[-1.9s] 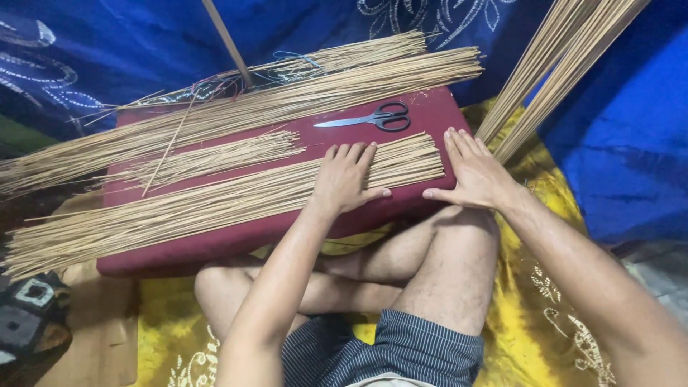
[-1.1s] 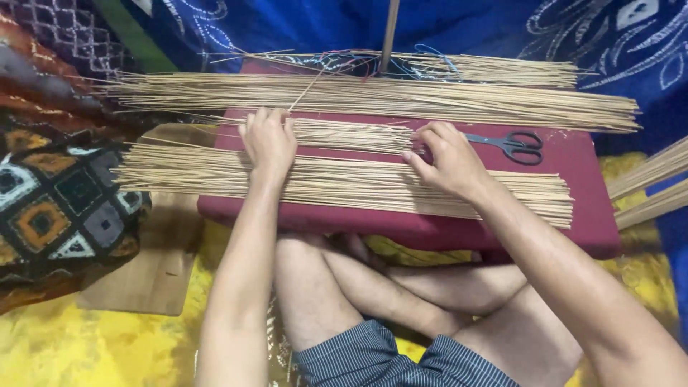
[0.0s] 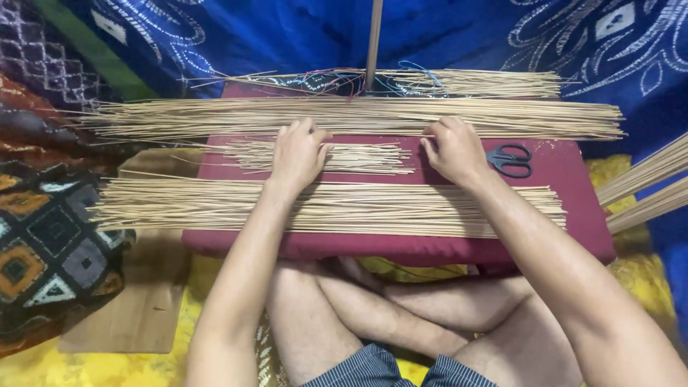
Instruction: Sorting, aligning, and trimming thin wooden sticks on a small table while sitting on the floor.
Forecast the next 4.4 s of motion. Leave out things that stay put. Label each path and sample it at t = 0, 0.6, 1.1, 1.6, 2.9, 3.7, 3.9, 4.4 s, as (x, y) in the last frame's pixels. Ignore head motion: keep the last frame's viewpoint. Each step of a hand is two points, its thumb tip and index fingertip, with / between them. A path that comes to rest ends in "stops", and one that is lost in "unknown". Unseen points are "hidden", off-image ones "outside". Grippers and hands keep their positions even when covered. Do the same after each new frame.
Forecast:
long thin wooden stick: hidden hidden hidden (365, 109) (299, 166) (315, 182) (320, 186) (305, 208)
left hand: (329, 147)/(325, 142) (350, 128)/(347, 125) (352, 123)/(351, 119) (346, 125)/(352, 117) (380, 172)/(378, 169) (440, 192)/(437, 191) (434, 199)/(433, 197) (416, 215)/(413, 206)
right hand: (424, 142)/(427, 136) (420, 132)/(424, 125) (430, 129)/(434, 127) (426, 130)/(428, 128) (486, 181)/(480, 173) (562, 204)/(562, 198) (563, 204)/(564, 199) (555, 208)/(556, 204)

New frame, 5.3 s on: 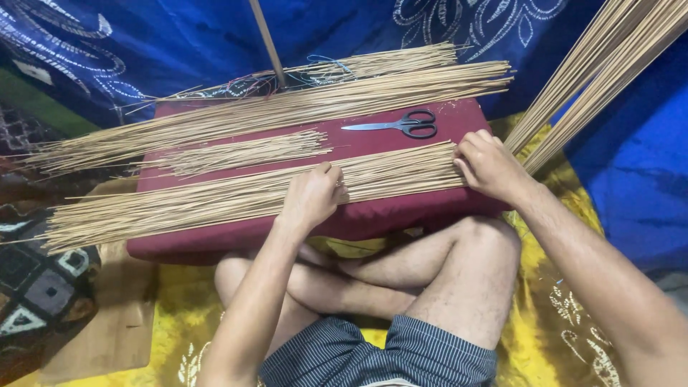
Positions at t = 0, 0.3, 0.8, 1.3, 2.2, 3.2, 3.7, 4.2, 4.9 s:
long thin wooden stick: (231, 200) (230, 196) (229, 184) (251, 203) (238, 211) (251, 207) (287, 204) (335, 202) (379, 203)
left hand: (339, 190)/(335, 182) (331, 188)/(333, 183) (336, 181)/(336, 176) (344, 191)/(345, 197) (346, 198)/(345, 209) (331, 200)/(330, 196) (334, 198)/(335, 204) (309, 205)/(309, 206) (302, 206)/(302, 207)
right hand: (459, 163)/(461, 159) (466, 165)/(465, 160) (474, 162)/(475, 151) (468, 185)/(480, 169) (479, 183)/(483, 171) (408, 196)/(396, 194) (373, 203)/(365, 202) (397, 205)/(393, 203) (399, 207)/(390, 202)

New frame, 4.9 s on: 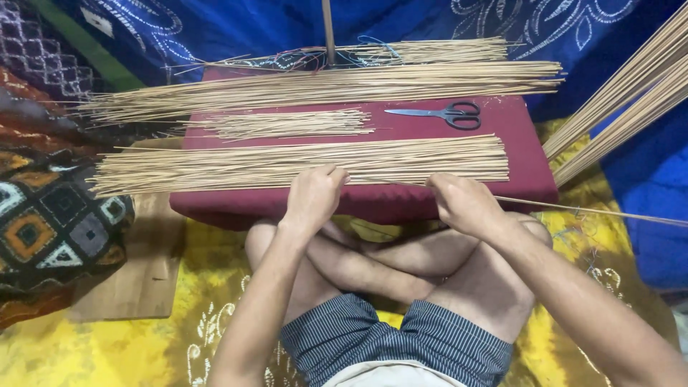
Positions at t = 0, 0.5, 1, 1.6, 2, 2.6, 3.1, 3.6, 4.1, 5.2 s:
black-handled scissors: (443, 114) (443, 114) (443, 114) (443, 114) (443, 114) (443, 114) (447, 112) (411, 137) (391, 150) (387, 147)
long thin wooden stick: (419, 186) (434, 198) (433, 208) (422, 188) (418, 199) (397, 184) (397, 181) (397, 185) stops
left hand: (342, 180)/(343, 181) (349, 184)/(354, 184) (356, 189)/(363, 191) (350, 169)/(339, 159) (352, 151)/(363, 134) (355, 150)/(366, 141) (362, 152)/(373, 144) (366, 155)/(377, 147) (369, 157)/(381, 154) (372, 157)/(385, 152)
right hand: (439, 193)/(430, 187) (419, 197)/(409, 194) (400, 199)/(390, 196) (417, 184)/(408, 190) (411, 193)/(406, 195) (436, 146)/(431, 144) (468, 123)/(471, 113) (423, 166)/(446, 149) (412, 159)/(426, 147) (408, 153)/(423, 136)

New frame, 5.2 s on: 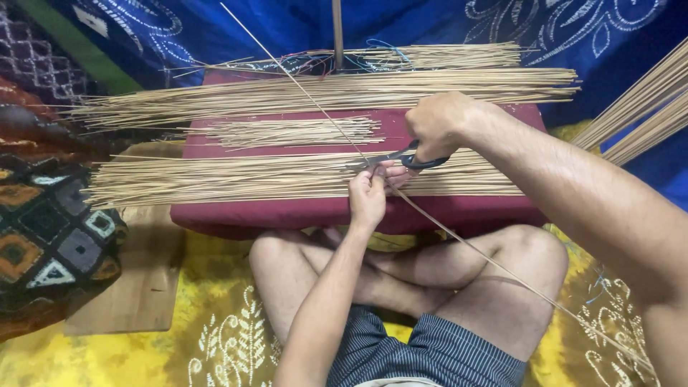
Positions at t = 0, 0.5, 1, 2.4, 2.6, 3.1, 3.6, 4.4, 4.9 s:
black-handled scissors: (396, 158) (395, 159) (400, 159) (443, 123) stops
long thin wooden stick: (406, 199) (408, 201) (409, 204) (476, 254) (468, 221) (494, 207) (515, 193) (415, 181) (371, 173)
left hand: (379, 167)/(392, 162) (380, 168)/(392, 162) (380, 169)/(393, 164) (345, 144)/(358, 138) (285, 138)/(296, 130) (273, 145)/(291, 154) (379, 189)/(382, 188) (380, 187)/(381, 181) (350, 177)/(353, 178)
right hand: (418, 165)/(432, 147) (417, 175)/(436, 153) (420, 173)/(437, 149) (412, 201)/(406, 216) (434, 202)/(425, 217) (424, 184)/(414, 192) (410, 192)/(399, 194) (436, 186)/(436, 189) (456, 178)/(455, 178)

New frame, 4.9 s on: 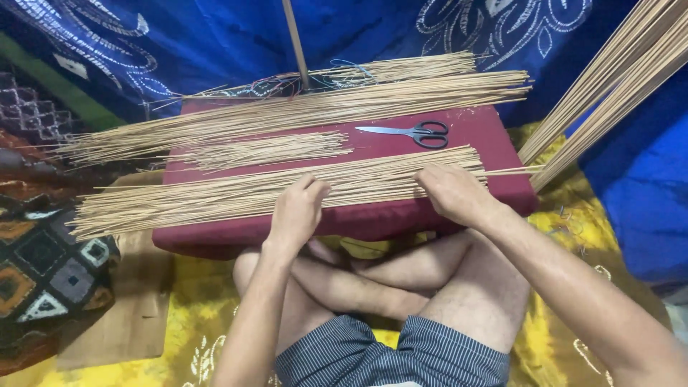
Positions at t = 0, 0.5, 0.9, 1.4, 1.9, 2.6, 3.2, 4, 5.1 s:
long thin wooden stick: (344, 187) (314, 198) (280, 191) (289, 179) (290, 177) (288, 180) hidden hidden hidden
left hand: (324, 193)/(327, 193) (376, 191)/(376, 190) (348, 181)/(351, 181) (367, 167)/(368, 169) (366, 169)/(367, 170) (364, 179)/(363, 175) (356, 180)/(349, 161) (358, 184)/(350, 165) (339, 187)/(328, 168)
right hand: (425, 184)/(424, 184) (396, 193)/(397, 198) (467, 174)/(465, 173) (492, 156)/(488, 148) (486, 159)/(489, 152) (481, 165)/(483, 156) (463, 186)/(485, 156) (452, 173)/(466, 146) (444, 180)/(457, 150)

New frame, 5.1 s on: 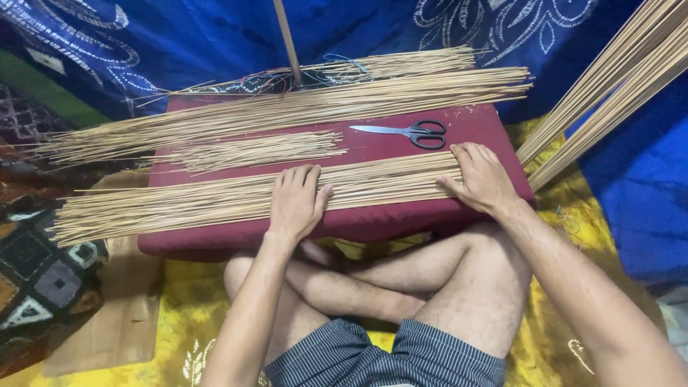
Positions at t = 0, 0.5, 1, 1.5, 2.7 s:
left hand: (331, 187)/(319, 167) (325, 173)/(315, 158) (247, 158)/(251, 141) (216, 148)/(222, 144) (260, 132)/(255, 127)
right hand: (439, 179)/(453, 147) (424, 146)/(434, 128) (333, 131)/(334, 130) (281, 146)/(288, 139) (315, 122)/(317, 121)

